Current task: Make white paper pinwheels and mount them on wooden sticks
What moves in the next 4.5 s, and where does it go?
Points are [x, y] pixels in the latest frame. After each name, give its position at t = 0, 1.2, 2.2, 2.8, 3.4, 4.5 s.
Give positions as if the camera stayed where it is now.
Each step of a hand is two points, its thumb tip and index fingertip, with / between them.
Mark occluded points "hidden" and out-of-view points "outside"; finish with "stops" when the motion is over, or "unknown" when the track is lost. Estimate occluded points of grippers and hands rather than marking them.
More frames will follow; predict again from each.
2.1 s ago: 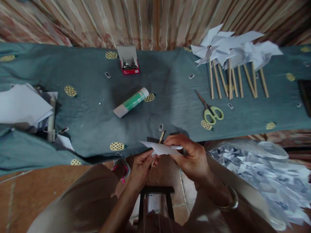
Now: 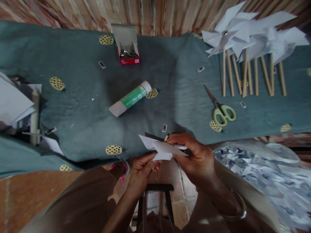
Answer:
white paper pinwheel: [163, 148] [162, 146] [158, 135] [158, 136] [158, 137] [168, 134]
wooden stick: [156, 161] [157, 161] [162, 180] [163, 179] [166, 178] [168, 180]
left hand: [158, 159]/[161, 158] [158, 159]/[161, 156] [168, 167]/[164, 160] [165, 164]/[166, 165] [169, 163]/[167, 164] [173, 172]/[173, 173]
right hand: [173, 147]/[168, 145] [172, 147]/[167, 143] [163, 135]/[163, 129] [163, 137]/[165, 135] [160, 138]/[165, 135] [170, 133]/[175, 130]

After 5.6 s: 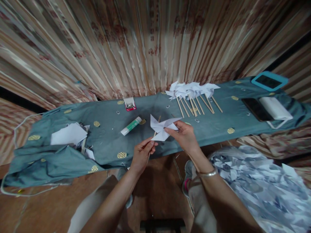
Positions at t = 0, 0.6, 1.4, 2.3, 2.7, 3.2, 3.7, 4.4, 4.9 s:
white paper pinwheel: [161, 128] [168, 139] [171, 138] [172, 138] [173, 138] [174, 138] [174, 138] [171, 134] [159, 138]
wooden stick: [154, 138] [163, 147] [163, 150] [163, 151] [164, 151] [164, 151] [165, 151] [162, 154] [155, 163]
left hand: [157, 142]/[157, 139] [163, 152]/[163, 152] [164, 154]/[164, 151] [165, 153]/[166, 154] [166, 153]/[166, 155] [166, 152]/[166, 156] [167, 153]/[167, 157] [165, 154]/[165, 154] [159, 160]/[159, 156]
right hand: [165, 129]/[166, 128] [177, 139]/[173, 137] [181, 139]/[177, 136] [181, 138]/[177, 136] [183, 138]/[178, 137] [183, 138]/[178, 137] [183, 139]/[178, 137] [173, 135]/[173, 134] [160, 140]/[162, 139]

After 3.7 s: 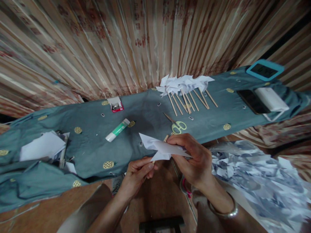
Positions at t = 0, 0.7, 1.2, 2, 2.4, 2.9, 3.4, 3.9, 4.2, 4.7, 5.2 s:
white paper pinwheel: [162, 148] [160, 140] [149, 143] [148, 143] [149, 143] [151, 147] [145, 155] [145, 152] [146, 152] [149, 149] [150, 146]
wooden stick: [154, 161] [152, 163] [145, 173] [148, 172] [146, 170] [140, 166] [141, 165] [143, 167] [143, 167] [143, 168] [143, 175]
left hand: [156, 164]/[157, 166] [155, 164]/[157, 162] [149, 170]/[150, 164] [153, 169]/[152, 165] [152, 163]/[151, 160] [143, 161]/[147, 161] [142, 162]/[147, 168] [145, 164]/[148, 169] [144, 164]/[148, 170] [146, 164]/[148, 169] [147, 168]/[149, 166]
right hand: [173, 148]/[167, 147] [162, 141]/[163, 139] [151, 144]/[154, 144] [151, 146]/[152, 143] [152, 143]/[154, 143] [154, 146]/[156, 146] [154, 153]/[148, 151] [154, 150]/[149, 149] [155, 150]/[149, 150] [154, 148]/[153, 146] [151, 147]/[153, 147]

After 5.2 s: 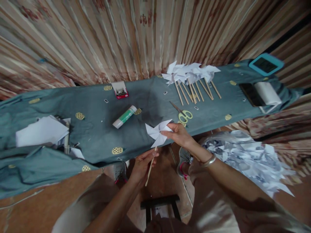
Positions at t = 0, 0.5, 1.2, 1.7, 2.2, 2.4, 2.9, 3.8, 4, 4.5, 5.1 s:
white paper pinwheel: [159, 133] [155, 141] [157, 142] [158, 141] [159, 141] [159, 141] [160, 139] [152, 132] stops
right hand: [160, 134]/[161, 134] [161, 138]/[159, 137] [166, 141]/[161, 140] [167, 141]/[162, 139] [167, 141]/[161, 139] [168, 141]/[162, 139] [165, 138]/[163, 137] [155, 133]/[155, 132] stops

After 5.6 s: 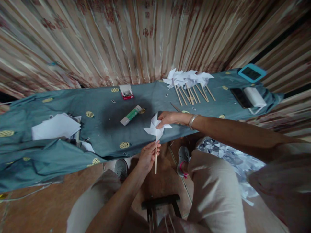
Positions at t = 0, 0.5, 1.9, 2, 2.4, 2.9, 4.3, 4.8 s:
white paper pinwheel: [156, 128] [156, 127] [157, 113] [156, 110] [157, 107] [154, 105] [156, 106] [164, 110]
wooden stick: [156, 151] [157, 151] [154, 137] [153, 134] [154, 131] [153, 129] [155, 130] [158, 132]
left hand: [161, 143]/[159, 142] [162, 143]/[160, 141] [160, 129]/[158, 129] [159, 126]/[157, 126] [160, 124]/[156, 122] [158, 123]/[154, 122] [159, 125]/[155, 124] [164, 128]/[160, 127]
right hand: [157, 129]/[161, 126] [158, 129]/[163, 124] [167, 108]/[166, 113] [168, 107]/[166, 112] [167, 109]/[166, 113] [161, 112]/[162, 116] [171, 103]/[164, 108] [169, 106]/[166, 109]

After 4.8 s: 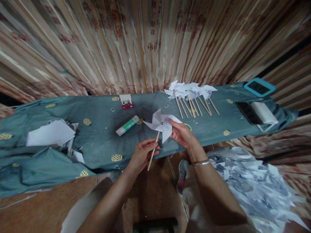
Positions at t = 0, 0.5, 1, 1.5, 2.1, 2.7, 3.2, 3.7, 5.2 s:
white paper pinwheel: [162, 124] [161, 122] [159, 122] [156, 121] [153, 118] [153, 119] [153, 120] [158, 121] [155, 118]
left hand: [161, 143]/[157, 141] [161, 144]/[157, 141] [159, 142]/[156, 139] [158, 141]/[154, 139] [156, 138]/[152, 136] [156, 139]/[153, 137] [157, 139]/[153, 138] [160, 141]/[156, 139] [159, 138]/[156, 136]
right hand: [167, 119]/[164, 122] [164, 124]/[163, 121] [165, 124]/[162, 123] [169, 121]/[168, 123] [161, 127]/[159, 130] [156, 130]/[157, 139] [170, 121]/[168, 128] [170, 120]/[169, 120] [161, 128]/[162, 131]

